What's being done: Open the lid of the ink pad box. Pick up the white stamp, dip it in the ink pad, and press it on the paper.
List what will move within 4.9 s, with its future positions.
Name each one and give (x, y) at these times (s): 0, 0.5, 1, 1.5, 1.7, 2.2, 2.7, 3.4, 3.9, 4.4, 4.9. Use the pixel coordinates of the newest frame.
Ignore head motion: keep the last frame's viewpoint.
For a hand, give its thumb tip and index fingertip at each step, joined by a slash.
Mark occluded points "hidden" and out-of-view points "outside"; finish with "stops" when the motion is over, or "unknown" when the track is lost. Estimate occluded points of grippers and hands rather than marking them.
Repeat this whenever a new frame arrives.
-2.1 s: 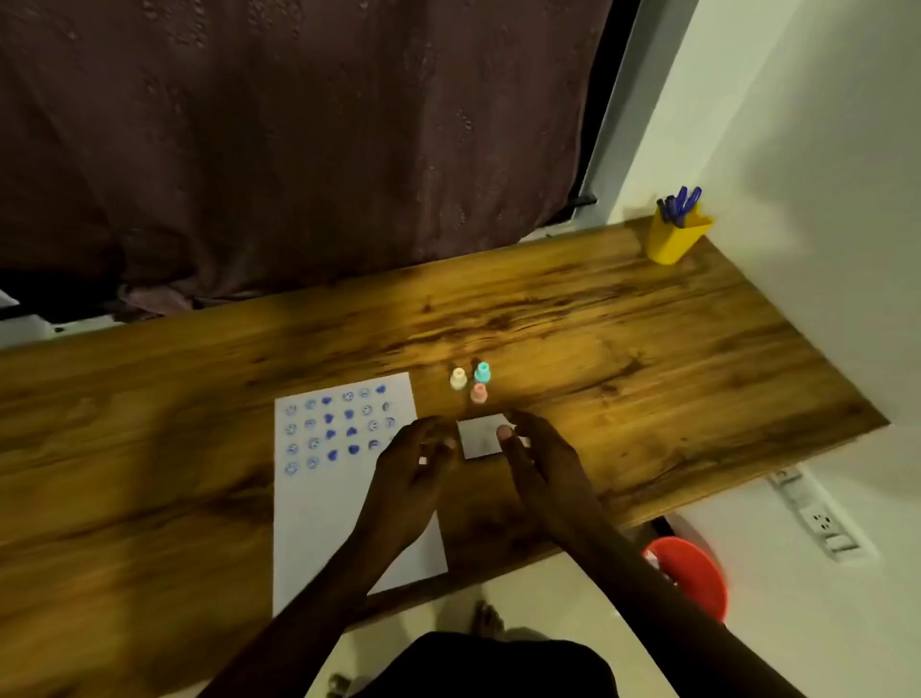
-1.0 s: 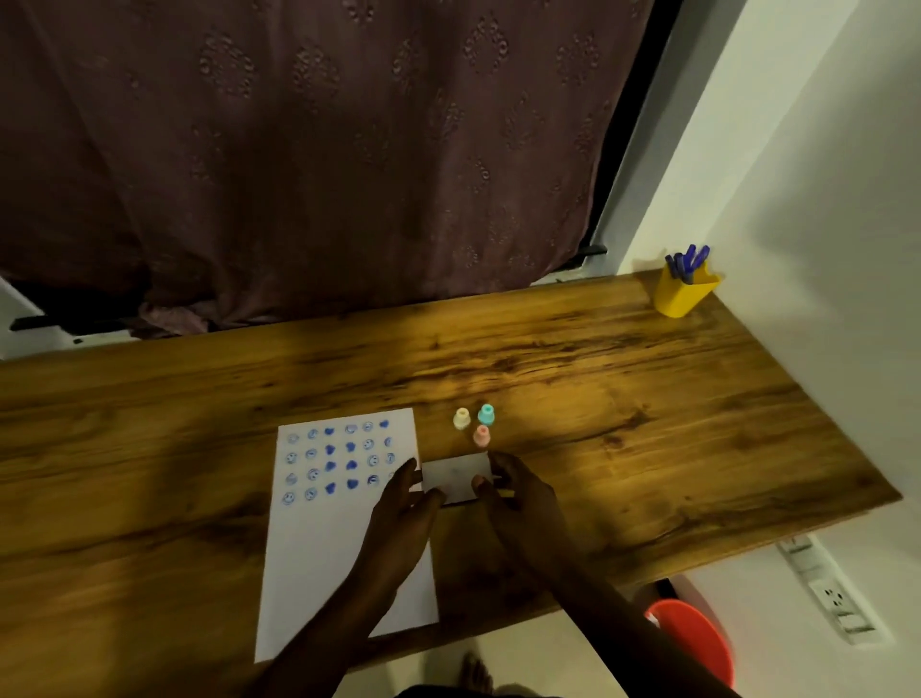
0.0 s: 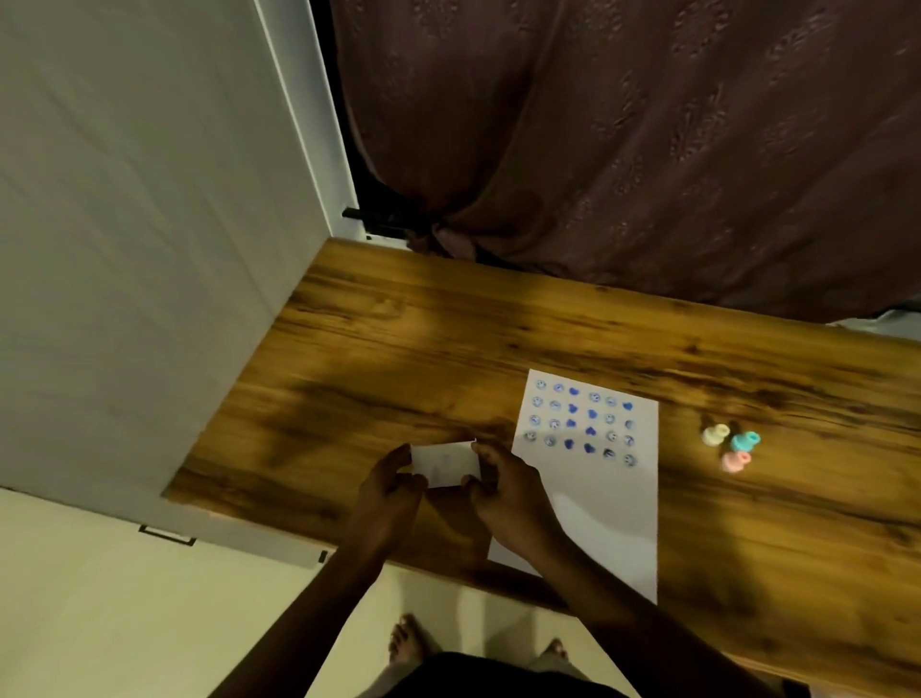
ink pad box with white lid: (445, 463) (441, 470) (445, 470) (448, 471) (445, 471) (439, 456) (439, 457) (435, 446) stops
white stamp: (715, 435) (715, 435) (715, 435) (715, 435) (715, 435) (715, 435) (715, 435) (715, 435) (715, 435) (706, 423) (624, 427)
left hand: (417, 476)/(420, 449) (422, 500)/(415, 465) (428, 487)/(435, 447) (427, 472)/(433, 449) (420, 454)/(438, 447) (422, 429)/(431, 410) (426, 428)/(429, 413) (545, 437)/(544, 414) (651, 464)/(646, 435) (664, 461)/(657, 433) (626, 439)/(624, 411)
right hand: (463, 476)/(470, 441) (461, 490)/(467, 446) (464, 487)/(472, 441) (458, 485)/(472, 439) (463, 486)/(474, 440) (465, 482)/(473, 440) (464, 488)/(474, 437) (577, 433)/(589, 409) (725, 443)/(729, 423) (723, 429)/(722, 419) (643, 404)/(632, 426)

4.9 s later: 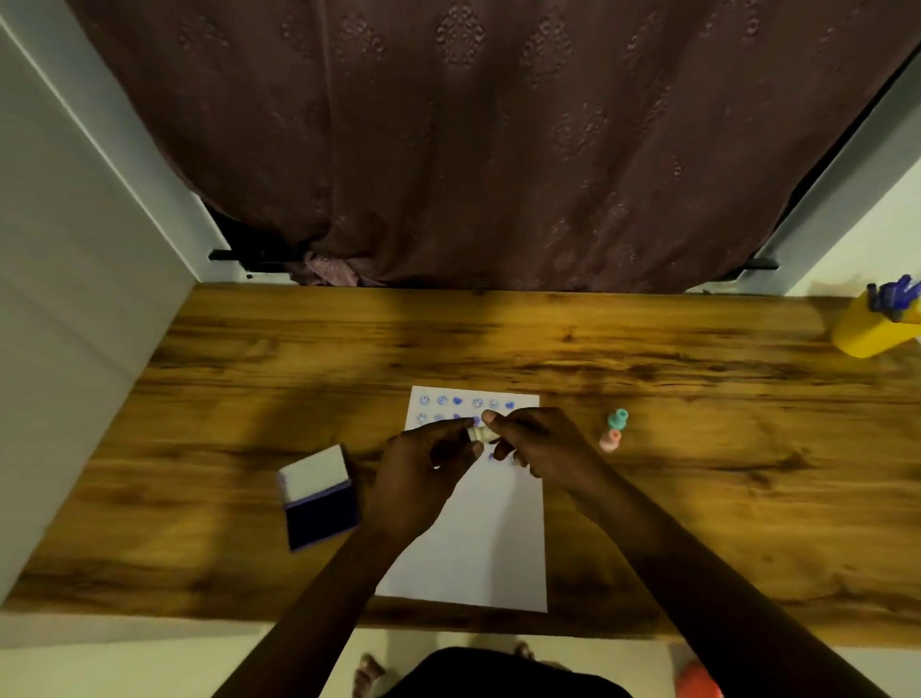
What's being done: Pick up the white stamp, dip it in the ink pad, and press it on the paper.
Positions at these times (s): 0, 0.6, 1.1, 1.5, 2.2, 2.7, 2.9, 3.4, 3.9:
white stamp: (485, 432) (359, 460) (309, 513) (302, 529) (295, 528) (406, 469) stops
white stamp cap: (473, 433) (341, 464) (215, 515) (211, 525) (232, 505) (274, 505) (276, 509) (283, 503) (303, 491)
left hand: (478, 446)/(476, 417) (343, 475)/(348, 461) (229, 521)/(225, 506) (217, 535)/(223, 513) (239, 517)/(243, 500) (277, 516)/(278, 496) (279, 518)/(282, 495) (287, 511)/(285, 489) (303, 499)/(304, 480)
right hand: (487, 408)/(485, 431) (357, 446)/(354, 467) (294, 515)/(304, 502) (297, 538)/(291, 504) (284, 525)/(295, 500) (392, 476)/(403, 463) (397, 483)/(410, 467) stops

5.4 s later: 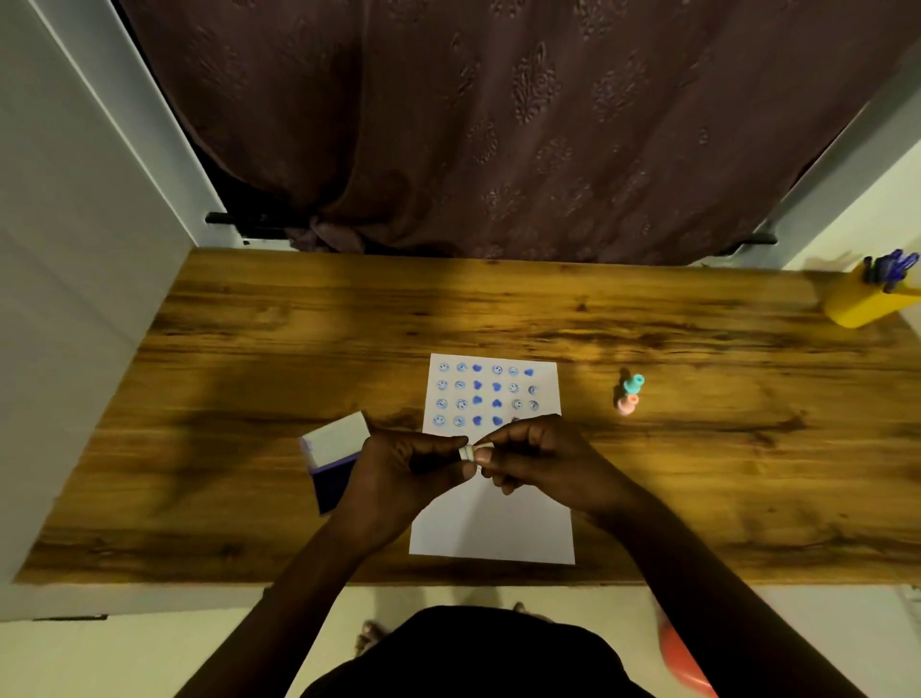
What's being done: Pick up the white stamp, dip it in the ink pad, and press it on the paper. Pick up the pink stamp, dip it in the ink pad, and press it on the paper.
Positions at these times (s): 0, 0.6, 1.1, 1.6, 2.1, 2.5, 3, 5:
white stamp: (478, 452) (582, 443) (622, 445) stops
pink stamp: (627, 404) (627, 404) (627, 404) (627, 404) (626, 403) (584, 388) (479, 427) hidden
pink stamp cap: hidden hidden hidden hidden hidden hidden (470, 426) (286, 455)
left hand: (468, 467)/(473, 427) (520, 462)/(508, 433) (537, 465)/(531, 441) (545, 463)/(539, 440) (541, 461)/(535, 438) (536, 436)/(528, 405) (465, 440)/(463, 411) (284, 465)/(289, 447)
right hand: (480, 454)/(474, 447) (577, 446)/(584, 443) (619, 444)/(628, 448) (619, 440)/(631, 437) (631, 405)/(627, 388) (592, 384)/(594, 391) (486, 416)/(488, 413) (368, 486)/(368, 482)

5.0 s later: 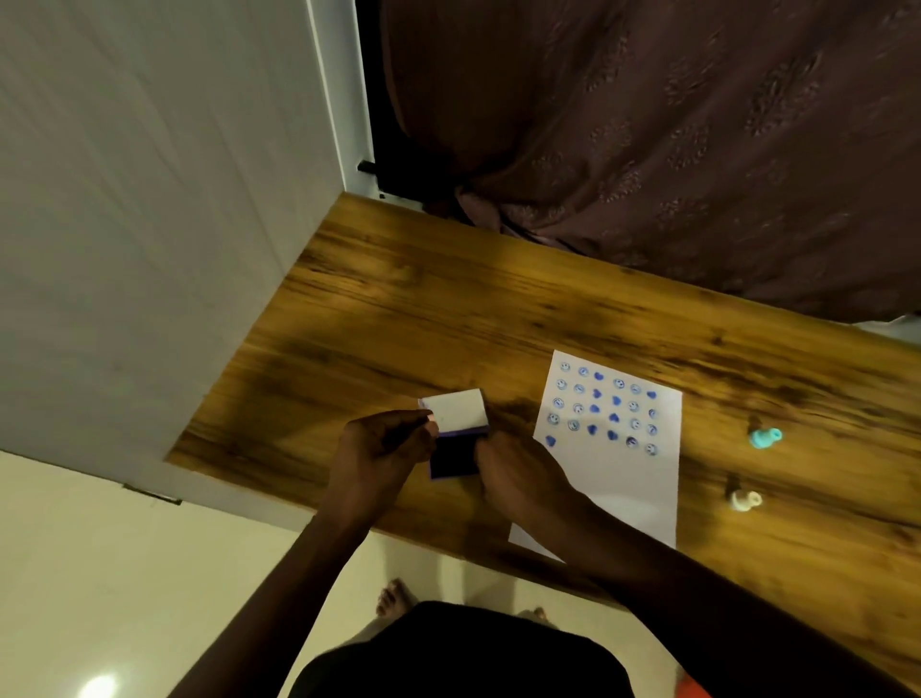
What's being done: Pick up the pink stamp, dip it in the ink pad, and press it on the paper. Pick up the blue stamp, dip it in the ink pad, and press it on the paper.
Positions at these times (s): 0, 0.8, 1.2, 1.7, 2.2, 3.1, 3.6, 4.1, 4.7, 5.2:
pink stamp: hidden (617, 449) (581, 441) (572, 443) (579, 442) (664, 503) (703, 517) (807, 512) (777, 510) (778, 511)
pink stamp cap: (430, 417) (497, 434) (505, 433) (515, 432) (535, 434) (649, 496) (693, 510) hidden hidden hidden
left hand: (429, 427)/(432, 411) (494, 445)/(499, 431) (504, 446)/(502, 428) (515, 446)/(514, 430) (534, 443)/(547, 426) (642, 507)/(673, 460) (692, 527)/(737, 503) (710, 531)/(717, 506) (713, 524)/(720, 504) (709, 519)/(720, 496)
right hand: (491, 467)/(489, 463) (613, 447)/(619, 451) (572, 448)/(579, 428) (567, 450)/(576, 433) (571, 441)/(581, 425) (656, 506)/(647, 492) (705, 507)/(692, 526) (805, 510)/(808, 520) (779, 510)/(780, 509) (802, 478)/(804, 449)

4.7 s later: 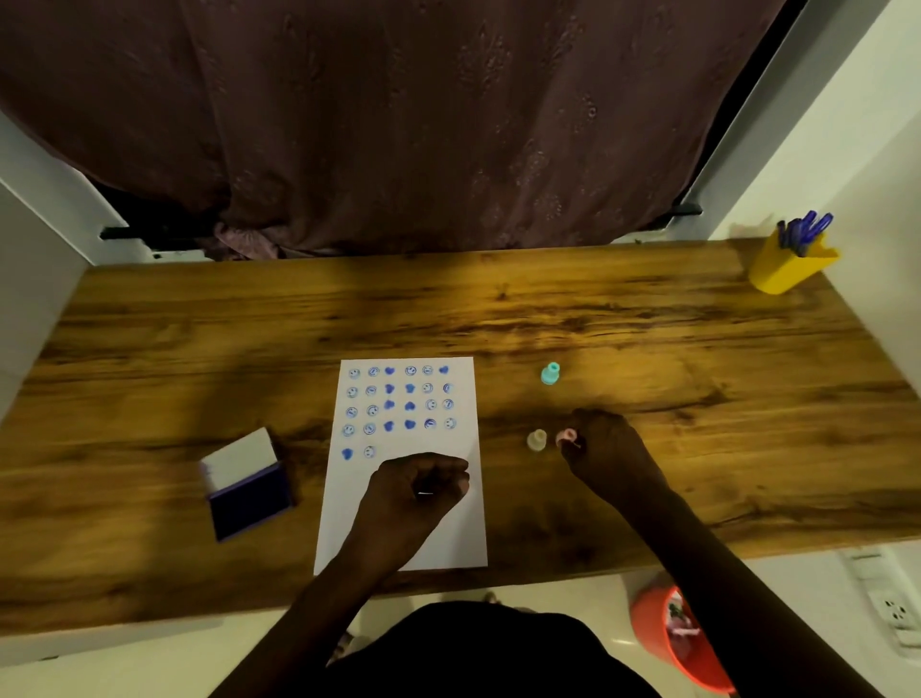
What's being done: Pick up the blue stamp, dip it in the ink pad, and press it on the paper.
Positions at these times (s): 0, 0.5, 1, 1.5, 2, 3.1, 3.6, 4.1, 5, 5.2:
blue stamp: (550, 373) (550, 373) (545, 365) (437, 458) (379, 457) (252, 488) (244, 492) (371, 433) (375, 450) (379, 444)
blue stamp cap: hidden hidden hidden (426, 454) (356, 464) (118, 521) (153, 503) (210, 497) (245, 480) (250, 477)
left hand: (469, 483)/(467, 461) (468, 479)/(465, 455) (446, 479)/(441, 457) (423, 470)/(419, 437) (360, 475)/(359, 452) (124, 528)/(129, 522) (154, 515)/(164, 492) (210, 514)/(214, 490) (248, 496)/(242, 467) (250, 491)/(252, 472)
right hand: (567, 437)/(571, 435) (568, 402)/(570, 374) (543, 365)/(552, 363) (443, 447)/(442, 451) (377, 449)/(386, 454) (250, 507)/(254, 473) (250, 501)/(250, 466) (367, 441)/(381, 429) (371, 458)/(382, 434) (373, 455)/(384, 429)

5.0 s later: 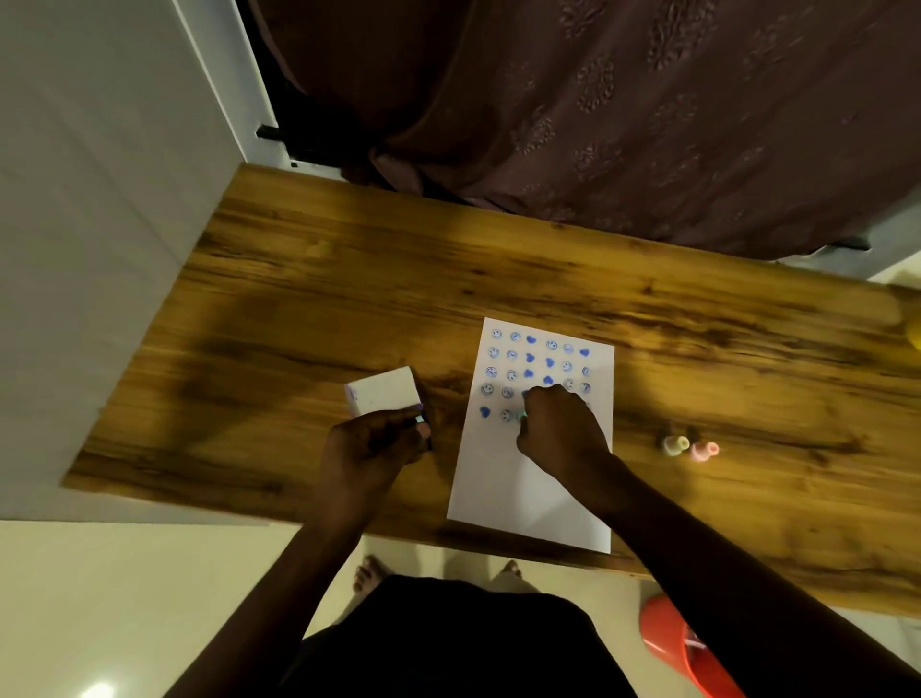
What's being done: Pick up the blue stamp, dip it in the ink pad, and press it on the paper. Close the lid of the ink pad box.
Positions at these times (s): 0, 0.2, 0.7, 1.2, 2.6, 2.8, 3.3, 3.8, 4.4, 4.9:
blue stamp: (522, 417) (540, 414) (598, 402) (617, 491) (697, 473) stops
blue stamp cap: (419, 419) (429, 418) (492, 447) (601, 484) hidden hidden hidden hidden hidden hidden
left hand: (423, 436)/(414, 405) (432, 432)/(426, 413) (497, 462)/(495, 437) (591, 497)/(615, 472) (638, 494)/(639, 466) (637, 497)/(639, 472) (605, 470)/(586, 444) (434, 435)/(439, 424) (344, 421)/(338, 414) (344, 421)/(356, 397)
right hand: (516, 424)/(526, 402) (518, 421)/(528, 398) (598, 411)/(597, 404) (620, 503)/(612, 481) (698, 476)/(706, 447) (698, 474)/(703, 458) (687, 448)/(690, 447) (515, 407)/(511, 397) (424, 390)/(419, 385) (421, 393)/(412, 377)

